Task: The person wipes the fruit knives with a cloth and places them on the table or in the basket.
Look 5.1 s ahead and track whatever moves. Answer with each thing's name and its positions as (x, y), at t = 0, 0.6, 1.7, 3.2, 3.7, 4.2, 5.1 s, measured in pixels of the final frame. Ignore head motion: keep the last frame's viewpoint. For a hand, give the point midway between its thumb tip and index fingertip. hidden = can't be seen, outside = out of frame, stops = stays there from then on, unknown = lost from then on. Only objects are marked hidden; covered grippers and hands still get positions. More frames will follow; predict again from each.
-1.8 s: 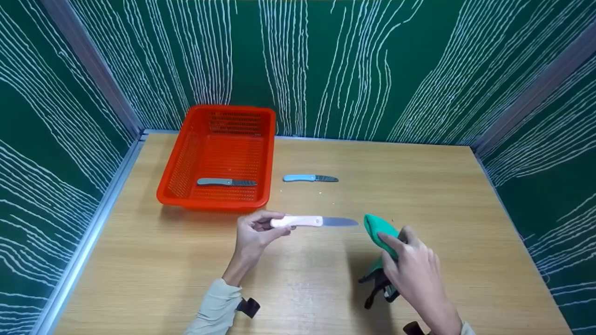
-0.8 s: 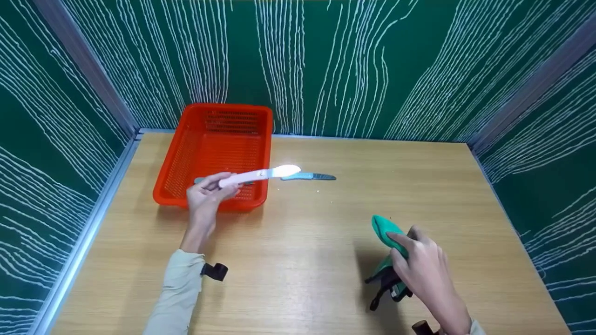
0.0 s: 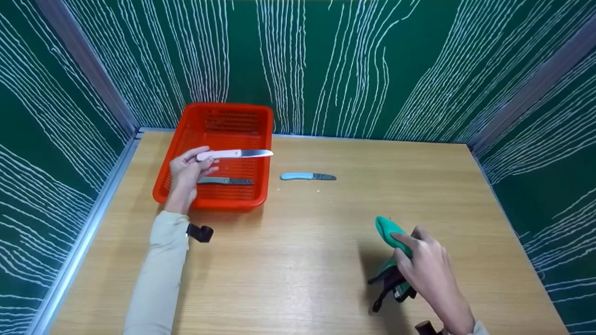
pink-handled fruit knife: (235, 154) (228, 151) (226, 166) (229, 170) stops
left hand: (221, 150) (216, 146) (214, 157) (257, 130) (284, 133) (300, 143) (309, 160)
right hand: (408, 238) (410, 238) (415, 242) stops

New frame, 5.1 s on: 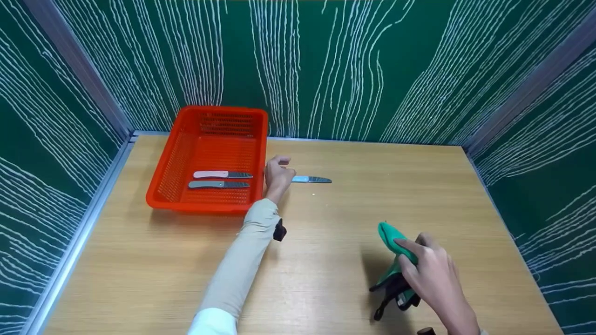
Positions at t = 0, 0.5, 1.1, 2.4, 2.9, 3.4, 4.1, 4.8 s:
light blue-handled fruit knife: (304, 179) (304, 179) (303, 179) (305, 176) (316, 177) (331, 180) (335, 192) (325, 215)
left hand: (304, 164) (301, 171) (298, 177) (306, 175) (315, 176) (326, 179) (322, 195) (309, 217)

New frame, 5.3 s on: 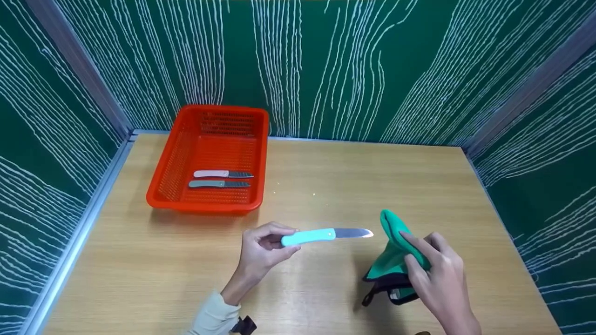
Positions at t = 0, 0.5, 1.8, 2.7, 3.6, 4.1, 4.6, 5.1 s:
light blue-handled fruit knife: (327, 234) (330, 242) (330, 247) (324, 243) (334, 245) (334, 247) (329, 245) (317, 242)
green cloth with black trim: (394, 254) (377, 256) (371, 255) (388, 254) (363, 251) (364, 250) (363, 254) (375, 258)
left hand: (309, 238) (311, 249) (313, 253) (307, 250) (317, 250) (317, 251) (311, 250) (300, 248)
right hand: (419, 241) (400, 245) (381, 252) (410, 244) (370, 251) (361, 256) (374, 251) (392, 247)

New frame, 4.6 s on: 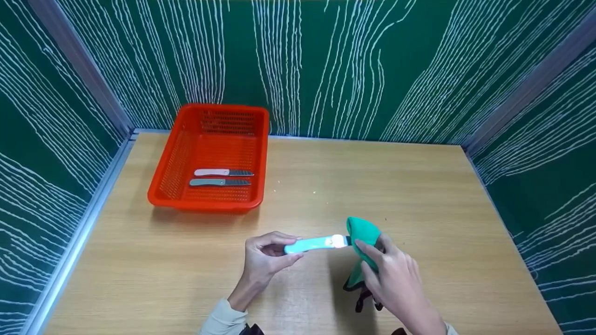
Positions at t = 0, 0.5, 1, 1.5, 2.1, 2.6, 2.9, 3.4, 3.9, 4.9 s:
light blue-handled fruit knife: (329, 242) (317, 239) (319, 237) (325, 237) (328, 238) (323, 237) (318, 236) (316, 235) (322, 233) (326, 237)
green cloth with black trim: (363, 251) (375, 255) (376, 249) (358, 252) (359, 242) (359, 248) (368, 251) (377, 251) (363, 250) (357, 242)
left hand: (311, 247) (300, 245) (301, 243) (308, 242) (310, 243) (305, 242) (300, 240) (299, 240) (304, 239) (308, 241)
right hand: (373, 248) (391, 244) (397, 237) (375, 240) (360, 249) (371, 244) (383, 241) (394, 240) (380, 239) (359, 245)

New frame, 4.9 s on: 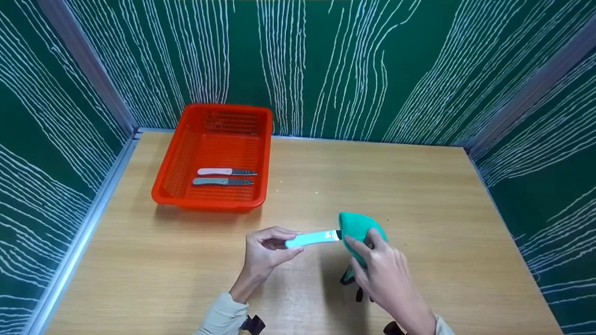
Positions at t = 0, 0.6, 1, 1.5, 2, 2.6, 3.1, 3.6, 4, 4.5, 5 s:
green cloth with black trim: (359, 242) (371, 253) (378, 254) (378, 256) (379, 255) (384, 251) (378, 249) (360, 250) (360, 243) (358, 249) (371, 252)
left hand: (310, 240) (302, 237) (302, 235) (299, 231) (302, 231) (304, 238) (308, 235) (312, 236) (312, 237) (309, 238) (303, 234)
right hand: (362, 245) (384, 242) (392, 244) (391, 244) (393, 244) (405, 239) (401, 238) (372, 246) (359, 250) (368, 247) (385, 243)

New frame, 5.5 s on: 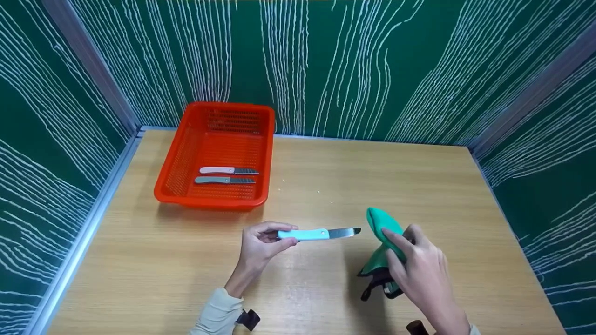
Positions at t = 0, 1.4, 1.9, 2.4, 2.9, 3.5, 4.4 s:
green cloth with black trim: (383, 248) (361, 246) (374, 250) (380, 243) (358, 246) (359, 240) (376, 248)
right hand: (400, 237) (372, 243) (389, 239) (398, 231) (371, 238) (361, 245) (391, 236)

